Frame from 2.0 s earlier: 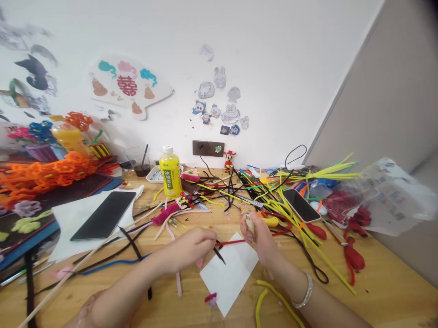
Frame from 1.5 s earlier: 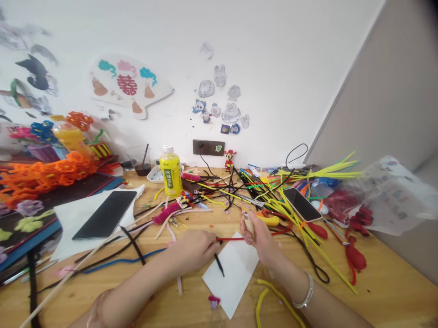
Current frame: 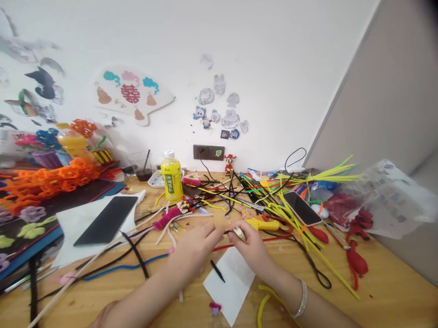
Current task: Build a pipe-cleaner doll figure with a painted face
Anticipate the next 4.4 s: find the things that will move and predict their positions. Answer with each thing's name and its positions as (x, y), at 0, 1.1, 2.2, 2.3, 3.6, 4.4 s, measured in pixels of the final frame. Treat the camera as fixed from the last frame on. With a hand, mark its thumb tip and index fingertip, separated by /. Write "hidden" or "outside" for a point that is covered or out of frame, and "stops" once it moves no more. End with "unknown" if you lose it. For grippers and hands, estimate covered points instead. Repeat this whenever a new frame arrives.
pale yellow lighter: (240, 234) (229, 258) (235, 237) (235, 238) (232, 241) (234, 244)
short black pipe cleaner piece: (227, 232) (220, 235) (220, 228) (221, 229) (223, 231) (222, 241)
left hand: (211, 242)/(219, 238) (214, 226)/(212, 238) (211, 227)/(214, 227) (212, 227)/(211, 231) (214, 229)/(210, 236) (215, 235)/(207, 245)
right hand: (230, 234)/(229, 234) (231, 242)/(224, 243) (234, 235)/(240, 245) (233, 238)/(240, 248) stops

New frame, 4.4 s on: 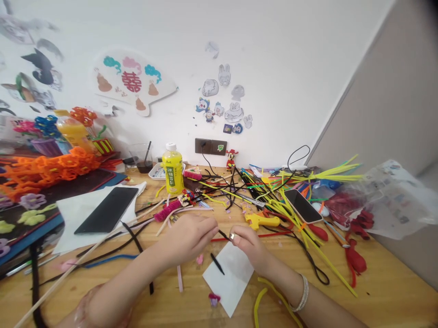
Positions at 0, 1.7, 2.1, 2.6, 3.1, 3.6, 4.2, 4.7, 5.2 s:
pale yellow lighter: (235, 239) (240, 230) (240, 230) (237, 232) (236, 232) (247, 226) (246, 241) (241, 232) (240, 228)
short black pipe cleaner piece: (217, 263) (217, 263) (217, 263) (220, 268) (220, 268) (222, 235) (224, 238) (219, 235) (219, 235)
short black pipe cleaner piece: (223, 235) hidden (222, 265) (223, 268) (222, 270) (224, 233) (227, 236) (221, 234) (221, 235)
right hand: (233, 236)/(239, 245) (239, 221)/(241, 238) (239, 223)/(240, 239) (236, 227)/(239, 242) (235, 228)/(239, 242) (233, 230)/(234, 228) (230, 237)/(231, 240) (229, 233)/(232, 237) (230, 233)/(234, 237)

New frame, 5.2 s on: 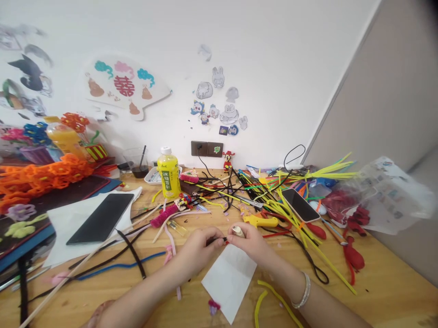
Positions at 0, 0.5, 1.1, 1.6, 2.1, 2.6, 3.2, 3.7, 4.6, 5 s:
pale yellow lighter: (237, 231) (224, 265) (228, 260) stops
red-handled scissors: hidden hidden (272, 202) (272, 202) (272, 202) (284, 187) (265, 208) (236, 230) stops
short black pipe cleaner piece: (216, 241) (208, 228) (218, 238) (218, 233) (219, 230) (209, 221) (199, 209) (189, 203) (193, 204) (197, 213)
short black pipe cleaner piece: (219, 239) (211, 226) (216, 237) (216, 231) (216, 228) (210, 219) (202, 208) (194, 203) (199, 204) (200, 208)
left hand: (225, 240)/(225, 249) (215, 227)/(211, 235) (226, 239)/(223, 249) (219, 234)/(214, 244) (217, 231)/(211, 241) (214, 222)/(209, 228) (206, 210)/(202, 217) (198, 206)/(197, 211) (201, 208)/(197, 220) (202, 209)/(198, 221)
right hand: (228, 236)/(232, 240) (222, 274)/(220, 260) (227, 238)/(227, 241) (263, 205)/(257, 207) unknown

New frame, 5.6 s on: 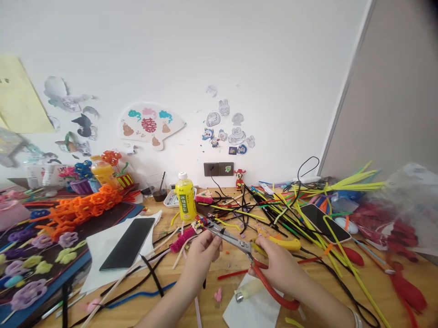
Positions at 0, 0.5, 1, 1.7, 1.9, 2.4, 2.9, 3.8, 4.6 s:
short black pipe cleaner piece: (223, 254) (229, 268) (229, 268) (229, 268) (229, 268) (230, 261) (225, 253) (220, 236) (224, 232)
right hand: (253, 269)/(257, 255) (254, 258)/(260, 251) (259, 256)/(260, 246) (252, 264)/(255, 249) (253, 264)/(255, 250) (258, 257)/(260, 248) (259, 253)/(263, 245) (252, 263)/(260, 256) (253, 260)/(259, 255)

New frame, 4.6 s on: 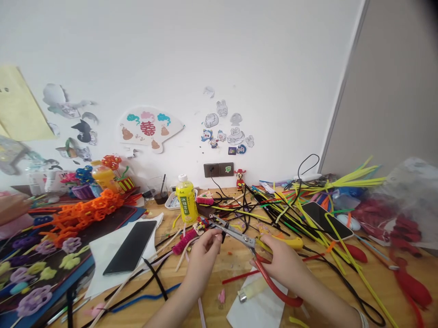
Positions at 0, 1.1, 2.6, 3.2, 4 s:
red-handled scissors: (255, 249) (254, 254) (255, 253) (257, 258) (290, 218)
short black pipe cleaner piece: (224, 234) (223, 233) (224, 237) (229, 240) (231, 263)
left hand: (224, 235)/(224, 234) (223, 237)/(226, 244) (225, 240)/(225, 252) (227, 242)/(230, 245) (226, 264)/(233, 267)
right hand: (255, 260)/(261, 255) (252, 264)/(261, 260) (252, 265)/(261, 259) (249, 268)/(262, 266) (295, 223)/(298, 221)

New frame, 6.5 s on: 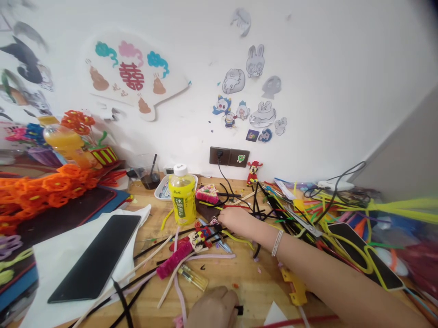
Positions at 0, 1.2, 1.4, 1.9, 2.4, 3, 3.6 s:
pale yellow lighter: outside outside outside outside outside outside (279, 306)
short black pipe cleaner piece: (239, 310) (229, 293) (229, 293) hidden hidden hidden hidden
tiny black pipe cleaner snippet: hidden hidden hidden (239, 281) (250, 301) (249, 299) (249, 295)
left hand: (226, 313)/(237, 313) (224, 272)/(229, 268) (220, 259)/(224, 280) (241, 284)/(237, 303) unknown
right hand: (225, 221)/(223, 224) (225, 226)/(224, 228) (223, 265)/(223, 267) (241, 281)/(237, 283) (255, 297)/(251, 304) (263, 302)/(252, 294) (275, 320)/(270, 306)

